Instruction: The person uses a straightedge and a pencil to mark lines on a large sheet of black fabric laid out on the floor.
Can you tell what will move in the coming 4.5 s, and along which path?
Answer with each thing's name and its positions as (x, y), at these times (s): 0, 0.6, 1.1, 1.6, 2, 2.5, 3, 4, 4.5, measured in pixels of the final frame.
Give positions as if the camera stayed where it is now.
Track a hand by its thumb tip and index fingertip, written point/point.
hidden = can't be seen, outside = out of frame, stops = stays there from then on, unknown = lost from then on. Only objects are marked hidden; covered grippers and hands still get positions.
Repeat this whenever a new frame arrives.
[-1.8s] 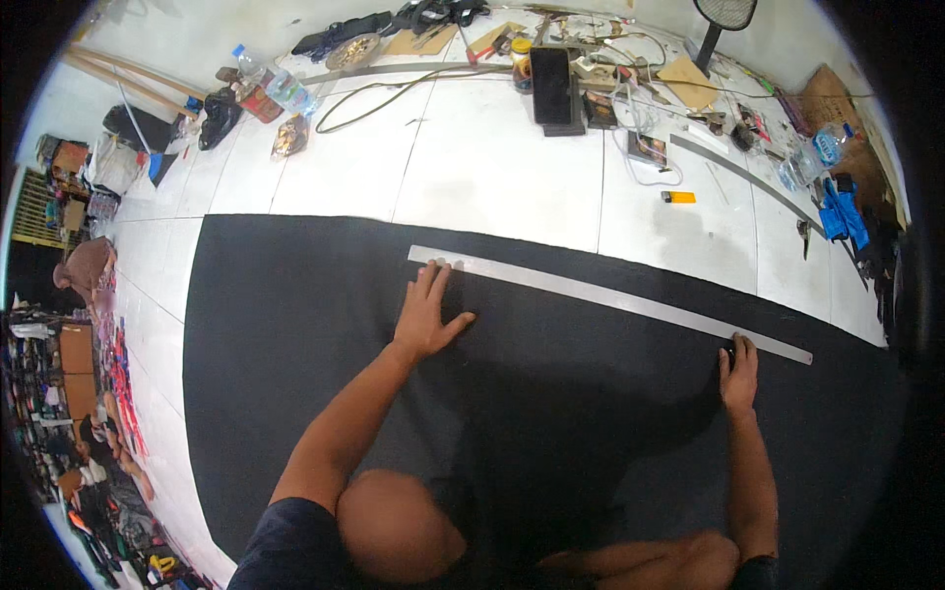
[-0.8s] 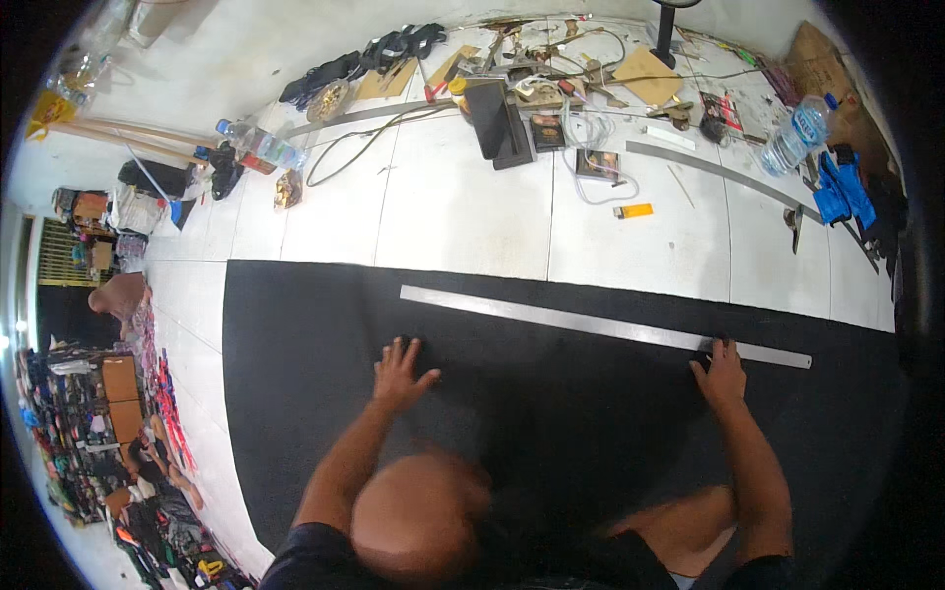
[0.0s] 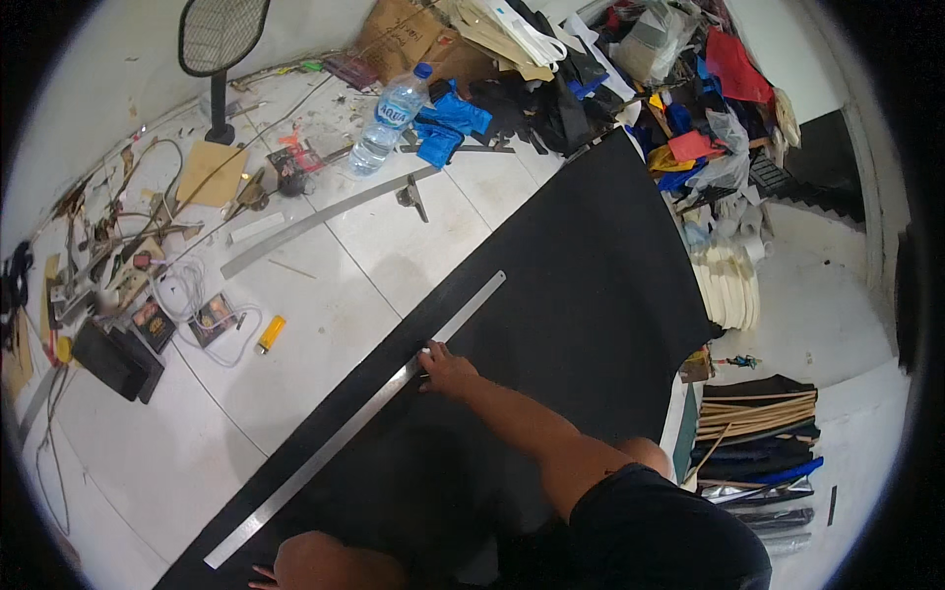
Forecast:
long steel ruler: (369, 410) (369, 410) (369, 410) (369, 410) (326, 463) (319, 477) (321, 472) (325, 466) (325, 477)
thin yellow pencil: (425, 375) (427, 388) hidden hidden hidden hidden hidden hidden (447, 419)
left hand: (284, 554)/(246, 559) (278, 586)/outside outside outside (252, 564)/(224, 568) (236, 576)/(215, 589) (245, 571)/(216, 586) stops
right hand: (423, 389)/(420, 356) (429, 407)/(425, 370) (438, 412)/(432, 394) (462, 410)/(455, 391) (460, 420)/(444, 390) (444, 435)/(423, 398) (451, 429)/(428, 396) (455, 422)/(428, 387) (456, 436)/(434, 399)

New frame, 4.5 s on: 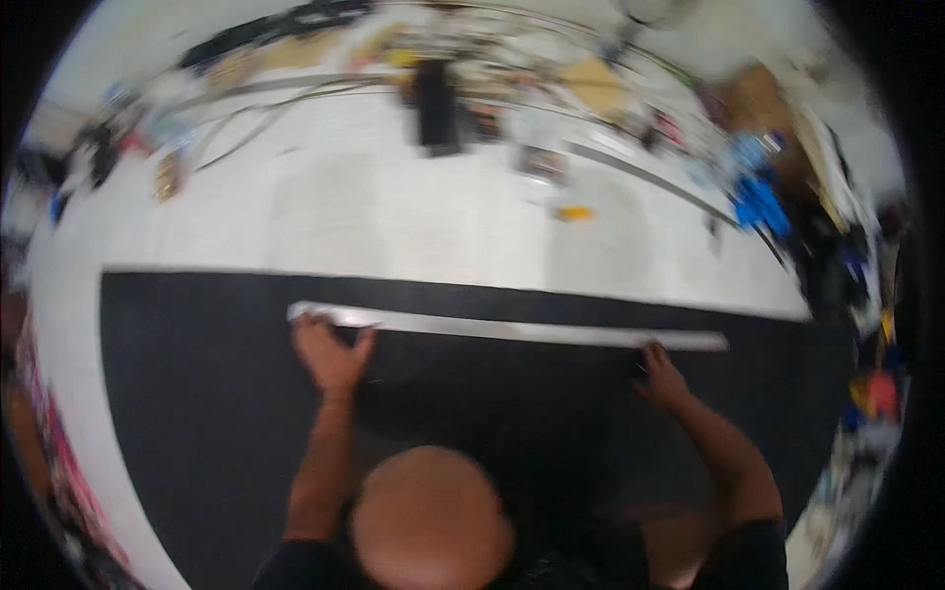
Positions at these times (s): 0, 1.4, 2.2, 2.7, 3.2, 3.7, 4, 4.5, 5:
long steel ruler: (520, 332) (510, 325) (518, 321) (519, 325) (555, 326) (551, 323) (490, 318) stops
thin yellow pencil: (644, 369) (637, 356) (659, 332) (672, 317) (703, 303) (710, 315) (709, 319) (713, 323) (699, 319)
left hand: (368, 333)/(323, 319) (349, 335)/(302, 327) (364, 331)/(313, 322) (332, 336)/(291, 330) (315, 331)/(274, 314) (293, 329)/(260, 316) (286, 321)/(254, 310) (286, 323)/(247, 311) (294, 327)/(258, 318)
right hand: (639, 388)/(648, 345) (629, 385)/(635, 332) (640, 380)/(645, 328) (663, 323)/(670, 316) (719, 296)/(697, 297) (708, 310)/(702, 311) (704, 316)/(701, 316) (702, 321)/(701, 320) (690, 320)/(690, 318)

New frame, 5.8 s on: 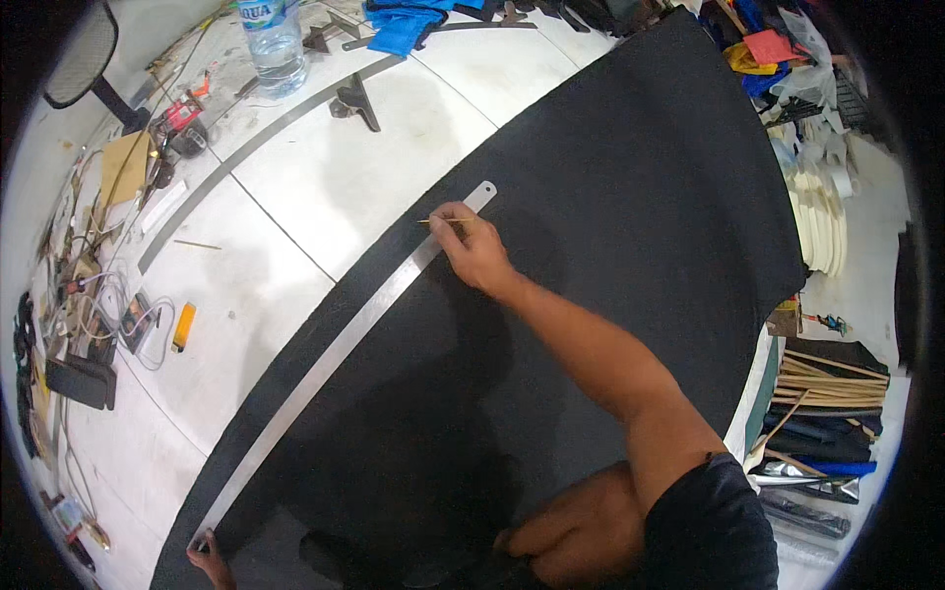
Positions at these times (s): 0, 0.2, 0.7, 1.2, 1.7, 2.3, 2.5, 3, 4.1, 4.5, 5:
long steel ruler: (329, 358) (336, 359) (462, 423) (520, 400) (526, 383) (556, 401) (555, 404) (550, 413) (553, 405) (537, 391) (523, 382)
thin yellow pencil: (444, 221) (423, 316) (613, 397) (610, 480) (611, 477) (615, 476) (610, 477) (602, 488) (605, 478) stops
left hand: (207, 529)/(197, 541) (210, 529)/(199, 539) (277, 481)/(241, 440) (411, 319)/(384, 284) (410, 282)/(384, 251) (392, 265)/(365, 234) (394, 269)/(367, 232) (387, 278)/(366, 231) (391, 282)/(363, 231) (395, 291)/(366, 241) (411, 293)/(384, 245)
right hand: (429, 233)/(428, 226) (418, 333)/(401, 314) (598, 409)/(608, 399) (594, 469)/(606, 470) (605, 461)/(623, 465) (602, 458)/(614, 463) (596, 461)/(603, 467) (590, 475)/(597, 478) (593, 468)/(606, 465) (600, 472)/(620, 462) (599, 472)/(619, 466)

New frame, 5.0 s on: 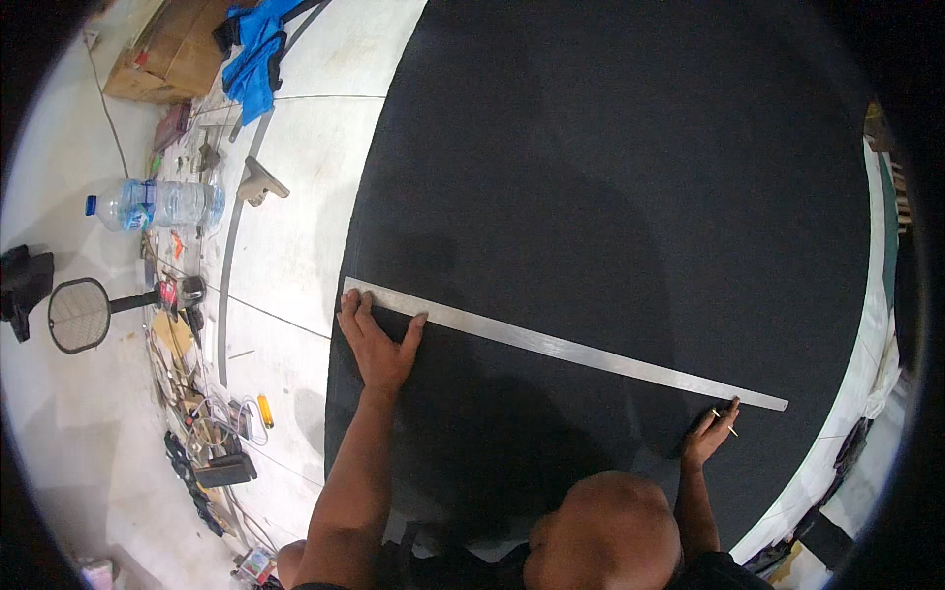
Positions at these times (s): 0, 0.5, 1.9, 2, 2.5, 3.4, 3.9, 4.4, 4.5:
long steel ruler: (579, 353) (579, 354) (579, 354) (574, 353) (572, 351) (598, 362) stops
thin yellow pencil: (725, 422) (723, 422) (382, 279) (377, 276) (546, 335) (736, 400) (713, 392) (569, 359) (527, 343)
right hand: (712, 412)/(736, 400) (714, 413)/(735, 397) (378, 281)/(372, 274) (374, 279)/(369, 272) (379, 299)/(374, 288) (733, 396)/(730, 396) (708, 397)/(714, 389) (571, 364)/(573, 351) (536, 355)/(537, 341)

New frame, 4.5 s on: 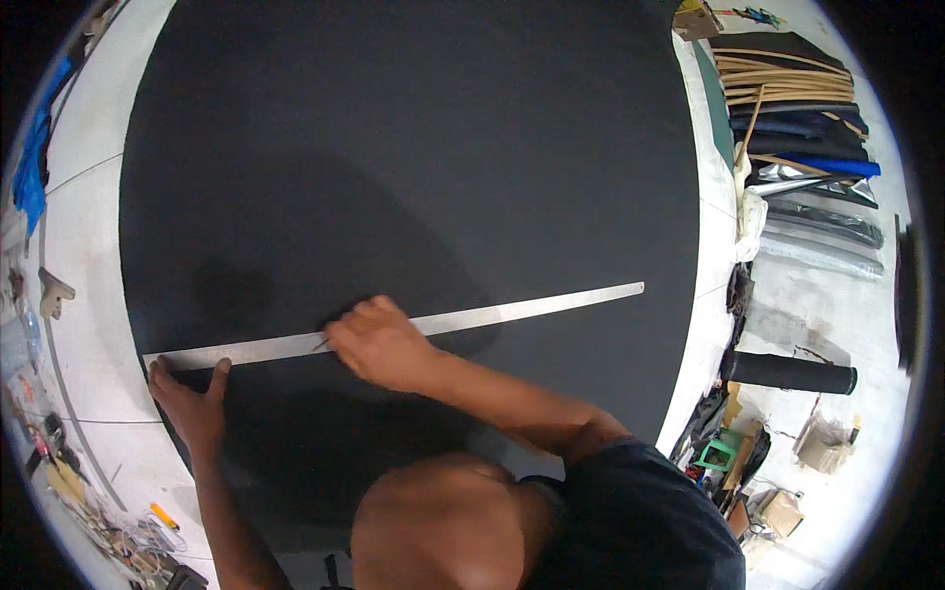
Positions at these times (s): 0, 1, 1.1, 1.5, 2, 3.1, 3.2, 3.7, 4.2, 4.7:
long steel ruler: (413, 326) (402, 330) (399, 330) (406, 327) (410, 328) (392, 329) (392, 330) (383, 331) (412, 323) (426, 316)
thin yellow pencil: (325, 342) (509, 313) (523, 311) (570, 302) hidden hidden hidden hidden hidden (481, 358)
left hand: (219, 363)/(156, 357) (226, 366)/(160, 361) (226, 365)/(160, 360) (221, 363)/(158, 359) (219, 363)/(158, 357) (223, 367)/(158, 358) (223, 368)/(160, 359) (228, 361)/(163, 357) (221, 361)/(159, 356) (197, 362)/(156, 353)
right hand: (340, 350)/(334, 336) (336, 359)/(323, 345) (402, 347)/(389, 332) (563, 302)/(561, 299) (547, 313)/(547, 302) (205, 364)/(201, 358) (186, 364)/(184, 359) (485, 331)/(469, 317) (497, 355)/(486, 342) (477, 354)/(467, 337)

